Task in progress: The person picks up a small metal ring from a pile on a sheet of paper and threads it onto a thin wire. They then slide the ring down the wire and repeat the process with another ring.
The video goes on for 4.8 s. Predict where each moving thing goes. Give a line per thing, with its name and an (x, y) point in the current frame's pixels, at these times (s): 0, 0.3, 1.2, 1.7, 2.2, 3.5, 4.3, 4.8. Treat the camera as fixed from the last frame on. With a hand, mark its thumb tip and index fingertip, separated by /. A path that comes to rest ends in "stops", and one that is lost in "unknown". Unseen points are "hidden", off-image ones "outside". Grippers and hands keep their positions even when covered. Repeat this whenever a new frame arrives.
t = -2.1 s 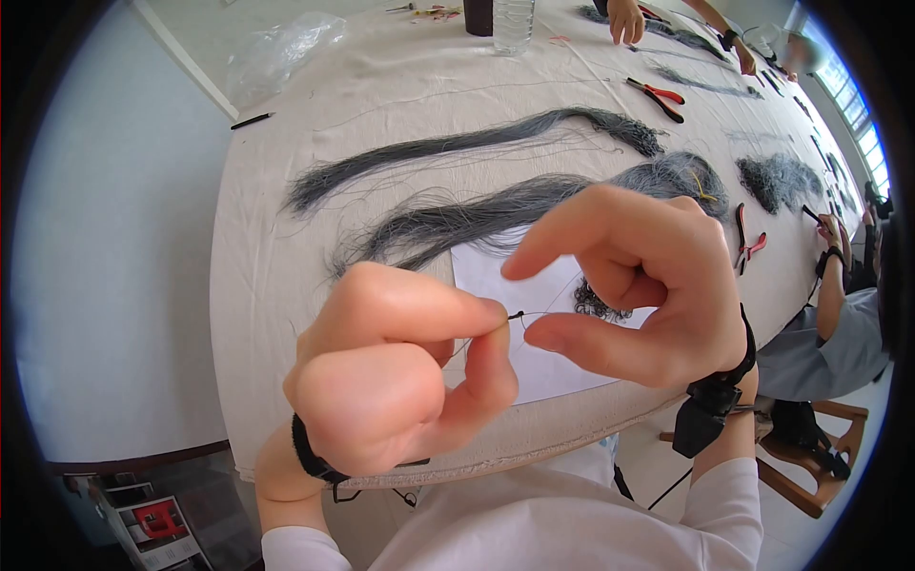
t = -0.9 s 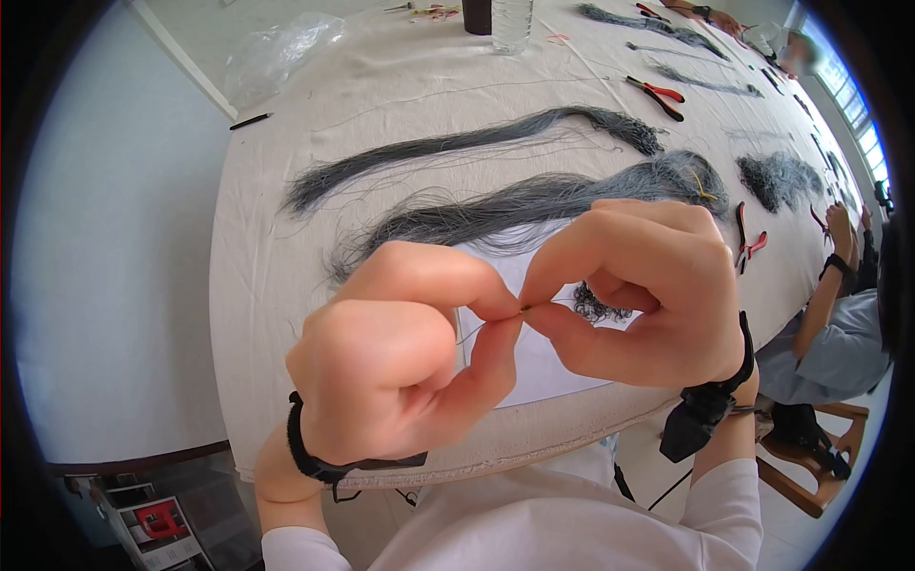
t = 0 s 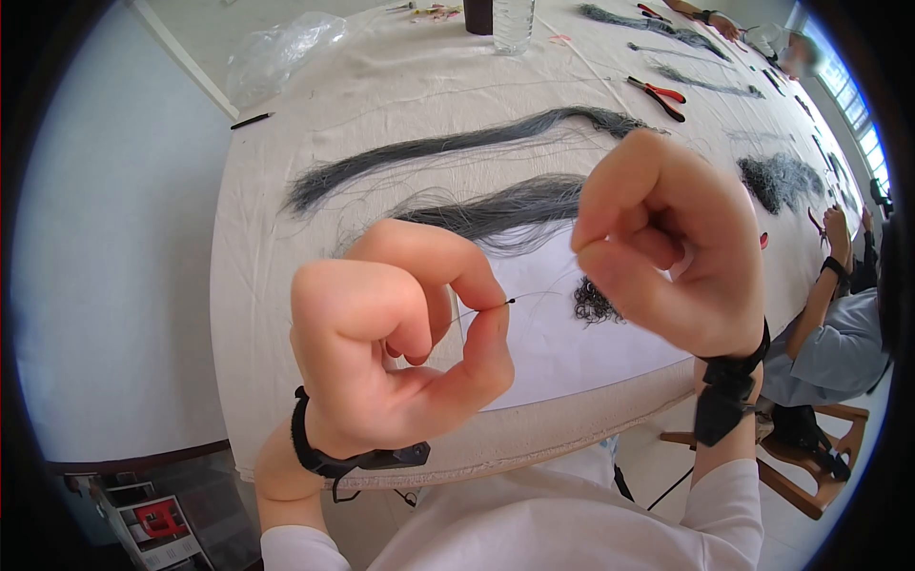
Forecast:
small dark metal hook: (509, 301) (520, 296) (514, 294) (507, 292) (509, 285) (511, 279) (502, 298) (477, 271)
thin gray wire strand: (538, 293) (533, 291) (526, 290) (509, 295) (489, 290) (489, 285) (528, 284) (499, 279)
left hand: (499, 317)/(406, 319) (497, 310)/(428, 324) (490, 304)/(424, 321) (489, 308)/(403, 314) (492, 305)/(413, 320) (477, 298)/(428, 303) (475, 310)/(388, 302) (456, 286)/(354, 267)
right hand: (598, 267)/(604, 241) (587, 288)/(574, 271) (563, 285)/(545, 234) (542, 288)/(530, 270) (552, 274)/(544, 258) (551, 279)/(547, 256) (579, 262)/(561, 234) (522, 304)/(515, 309)

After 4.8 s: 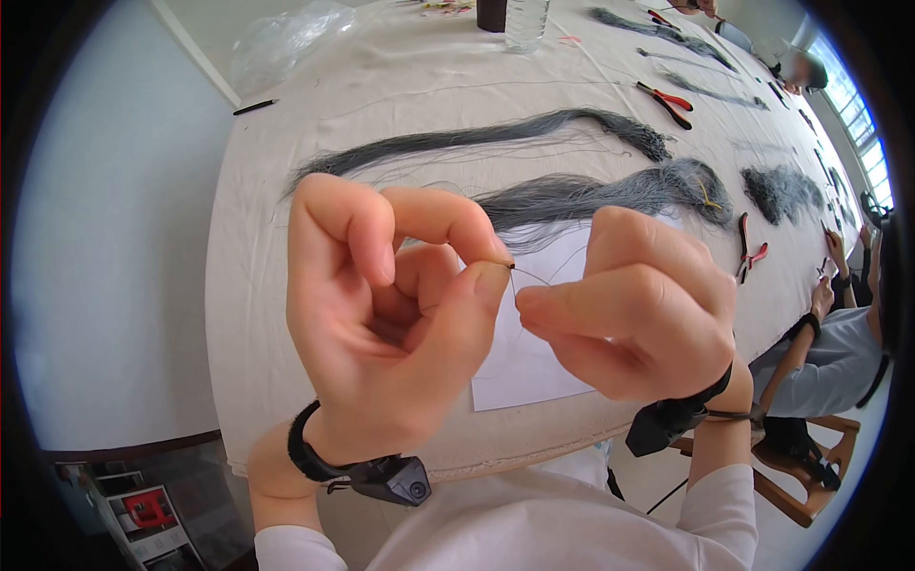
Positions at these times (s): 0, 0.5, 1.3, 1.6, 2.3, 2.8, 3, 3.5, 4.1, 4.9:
small dark metal hook: (510, 266) (522, 266) (516, 283) (517, 271) (570, 303) (548, 292) (539, 281) (563, 302) (547, 293) (570, 309)
thin gray wire strand: (529, 276) (531, 286) (518, 292) (531, 281) (570, 298) (543, 293) (542, 289) (566, 306) (544, 298) (561, 291)
left hand: (486, 281)/(381, 257) (491, 286)/(422, 294) (479, 304)/(372, 315) (467, 312)/(361, 331) (508, 316)/(438, 338) (482, 288)/(382, 340) (474, 273)/(371, 318) (508, 321)/(425, 376) (478, 284)/(382, 330) (493, 303)/(400, 360)
right hand: (544, 302)/(544, 306) (565, 307)/(566, 303) (546, 315)/(524, 305) (564, 336)/(528, 305) (589, 283)/(589, 250) (567, 283)/(559, 273) (559, 308)/(551, 302) (580, 296)/(604, 278) (549, 292)/(539, 283) (581, 250)/(576, 240)

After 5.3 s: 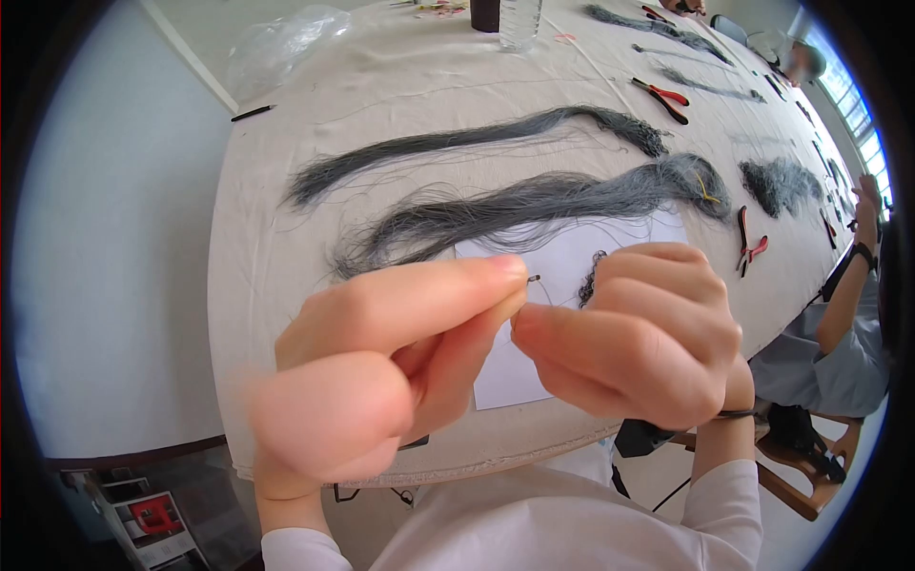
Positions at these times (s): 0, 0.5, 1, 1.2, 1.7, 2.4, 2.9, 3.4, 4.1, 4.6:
small dark metal hook: (533, 278) (563, 301) (535, 279) (540, 285) (564, 312) (548, 289) (552, 296) (544, 287) (556, 313) (544, 310)
thin gray wire strand: (539, 288) (564, 293) (537, 287) (547, 295) (554, 294) (548, 299) (553, 299) (550, 298) (557, 313) (555, 319)
left hand: (469, 292)/(370, 349) (491, 292)/(403, 349) (481, 289)/(391, 351) (489, 283)/(405, 340) (486, 322)/(436, 361) (485, 305)/(456, 345) (489, 302)/(442, 353) (501, 294)/(451, 338) (490, 321)/(417, 383) (480, 311)/(397, 363)
right hand: (551, 315)/(554, 316) (599, 237)/(607, 229) (552, 304)/(548, 301) (548, 341)/(551, 322) (578, 254)/(570, 245) (583, 305)/(579, 299) (559, 263)/(550, 258) (559, 320)/(550, 318) (549, 275)/(537, 265) (553, 342)/(551, 339)

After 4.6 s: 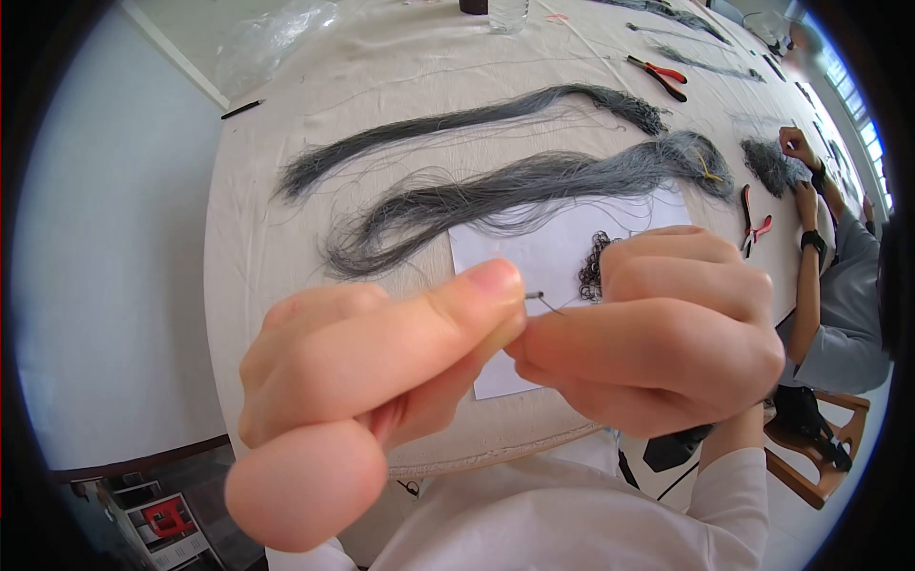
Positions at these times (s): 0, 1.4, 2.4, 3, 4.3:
small dark metal hook: (533, 295) (511, 270) (480, 245) (467, 280) (512, 269)
thin gray wire strand: (548, 305) (537, 257) (489, 256) (524, 254) (632, 213)
left hand: (466, 298)/(366, 360) (494, 277)/(426, 323) (458, 258)/(392, 267) (446, 293)/(314, 313) (490, 289)/(369, 309)
right hand: (548, 329)/(543, 328) (598, 241)/(579, 228) (574, 253)/(529, 150) (623, 220)/(617, 204) (769, 144)/(774, 139)

